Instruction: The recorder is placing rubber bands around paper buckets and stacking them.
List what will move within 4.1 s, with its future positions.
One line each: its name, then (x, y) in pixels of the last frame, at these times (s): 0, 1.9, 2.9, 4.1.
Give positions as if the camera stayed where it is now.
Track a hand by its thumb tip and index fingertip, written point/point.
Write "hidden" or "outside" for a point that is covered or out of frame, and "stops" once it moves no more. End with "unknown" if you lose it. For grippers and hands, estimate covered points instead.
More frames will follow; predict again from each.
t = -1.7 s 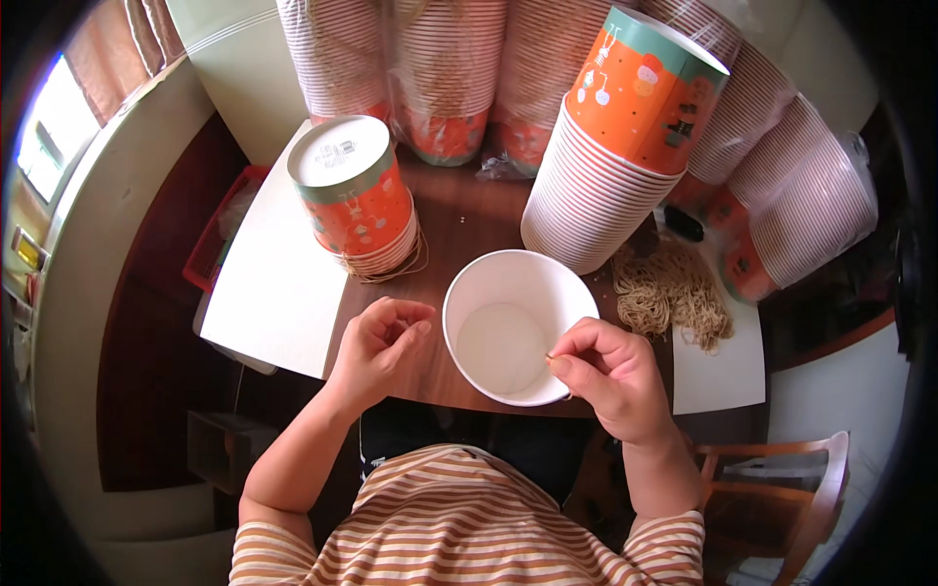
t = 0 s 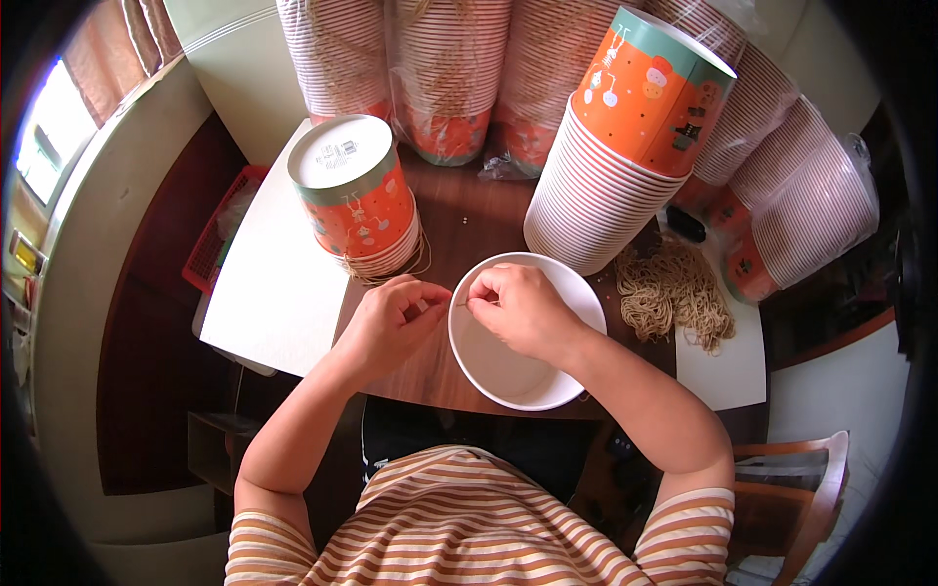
tan twine string: (460, 303) (455, 298) (463, 379) (501, 353)
left hand: (440, 309)/(445, 299) (439, 313)/(447, 299) (435, 399)/(440, 404) (484, 392)/(491, 388)
right hand: (475, 300)/(478, 303) (463, 304)/(466, 302) (512, 403)/(510, 366) (485, 361)/(484, 353)

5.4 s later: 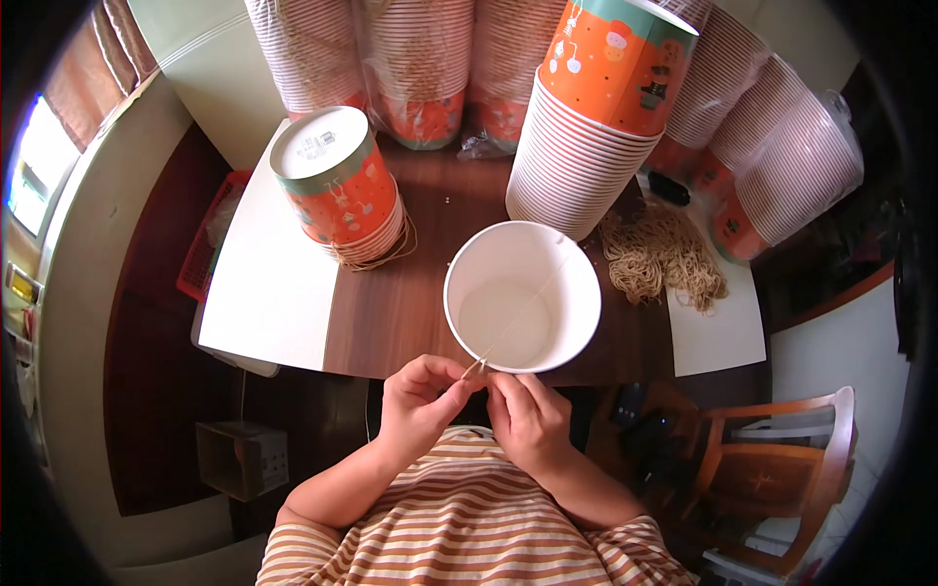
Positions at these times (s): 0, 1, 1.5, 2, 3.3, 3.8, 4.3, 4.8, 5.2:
orange paper bucket: (520, 297) (444, 281) (444, 281) (444, 280) stops
tan twine string: (479, 363) (441, 305) (444, 300) (448, 300) (443, 296) (438, 295) stops
left hand: (467, 384)/(464, 375) (448, 375)/(442, 370) (447, 376)/(441, 371) (451, 374)/(447, 363) (437, 366)/(435, 365) (436, 365)/(434, 362) (433, 362)/(433, 359) (433, 364)/(434, 361) (439, 369)/(436, 357)
right hand: (498, 385)/(497, 375) (465, 365)/(451, 361) (471, 361)/(457, 359) (467, 364)/(457, 357) (462, 358)/(453, 355) stops

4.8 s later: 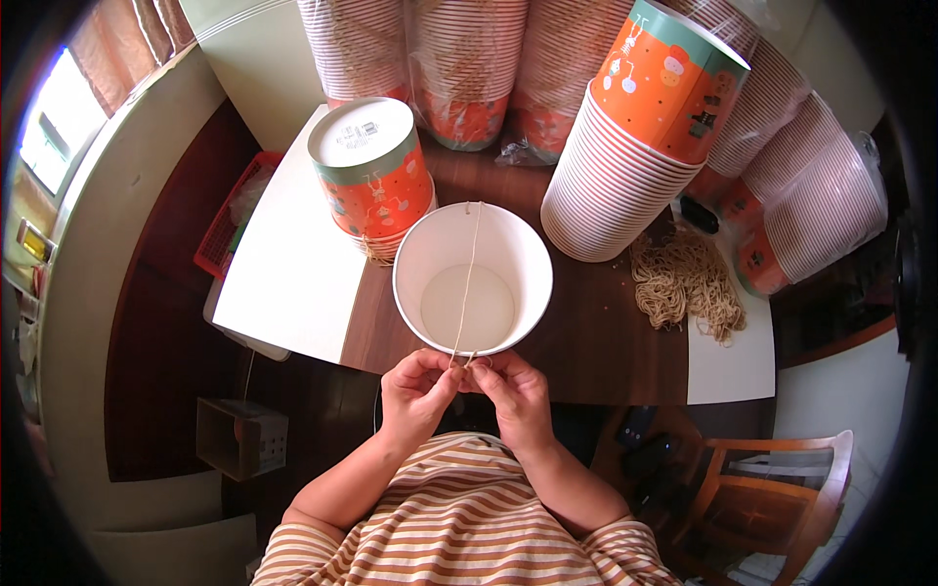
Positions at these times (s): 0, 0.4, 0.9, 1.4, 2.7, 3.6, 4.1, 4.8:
tan twine string: (465, 300) (462, 301) (466, 299) (466, 297) (463, 298) (462, 299) (452, 302) (439, 302)
left hand: (455, 370)/(455, 367) (461, 376)/(459, 364) (463, 370)/(464, 365) (465, 373)/(465, 367) (460, 375)/(458, 372) (461, 376)/(453, 377) (442, 384)/(433, 385) (462, 375)/(462, 362)

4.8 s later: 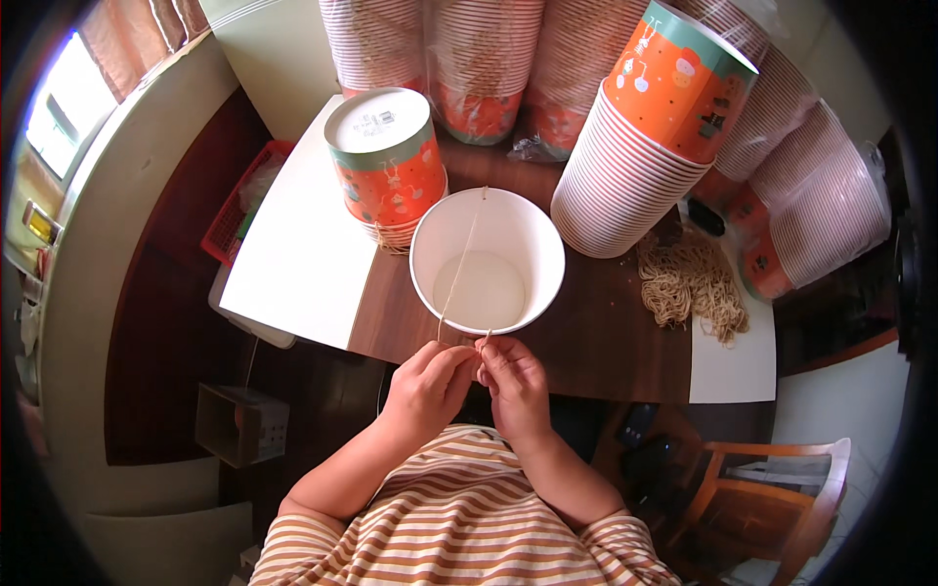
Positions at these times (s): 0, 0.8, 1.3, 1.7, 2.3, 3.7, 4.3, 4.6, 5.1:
orange paper bucket: (487, 262) (500, 267) (500, 268) (500, 266) (501, 262) (497, 259) (498, 265) (501, 306) (517, 295)
tan twine string: (450, 290) (457, 292) (459, 292) (462, 291) (471, 286) (472, 282) (460, 292) (508, 298) (463, 356)
left hand: (470, 363)/(471, 350) (471, 372)/(471, 358) (473, 374)/(474, 361) (474, 376)/(474, 364) (478, 382)/(472, 377) (470, 378)/(474, 369) (435, 268)/(424, 246) (423, 282)/(423, 258) (426, 294)/(417, 242)
right hand: (488, 346)/(478, 342) (483, 352)/(480, 347) (487, 350)/(483, 345) (488, 343)/(483, 340) (494, 336)/(490, 345) (502, 332)/(492, 335) (574, 293)/(564, 288) (579, 286)/(556, 282) (597, 310)/(601, 287)

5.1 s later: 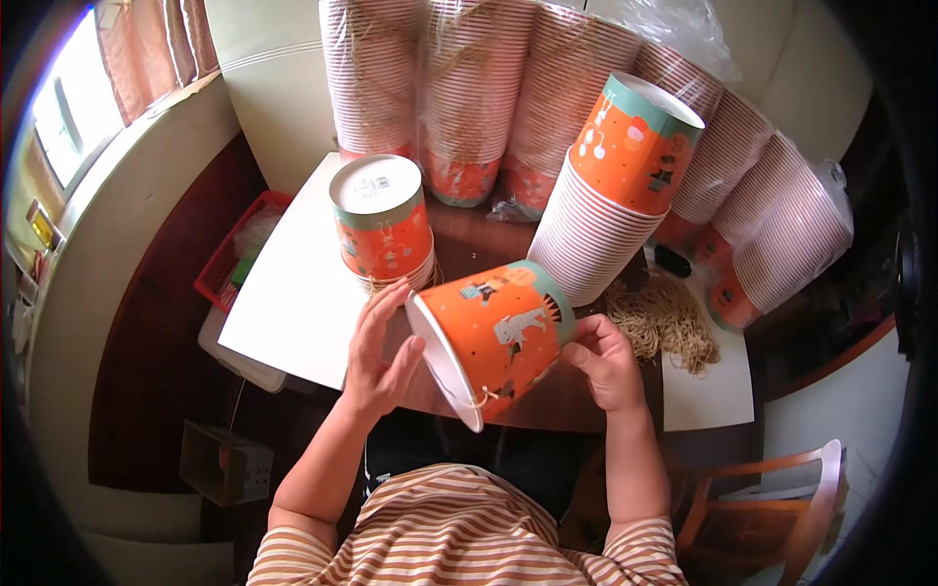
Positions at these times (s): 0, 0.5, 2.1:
orange paper bucket: (494, 337) (529, 275) (491, 303)
tan twine string: (448, 390) (440, 337) (424, 263)
left hand: (416, 337)/(409, 292) (455, 387)/(452, 379) (429, 263)/(434, 262)
right hand: (565, 348)/(569, 329) (583, 331)/(590, 320) (543, 361)/(554, 355)

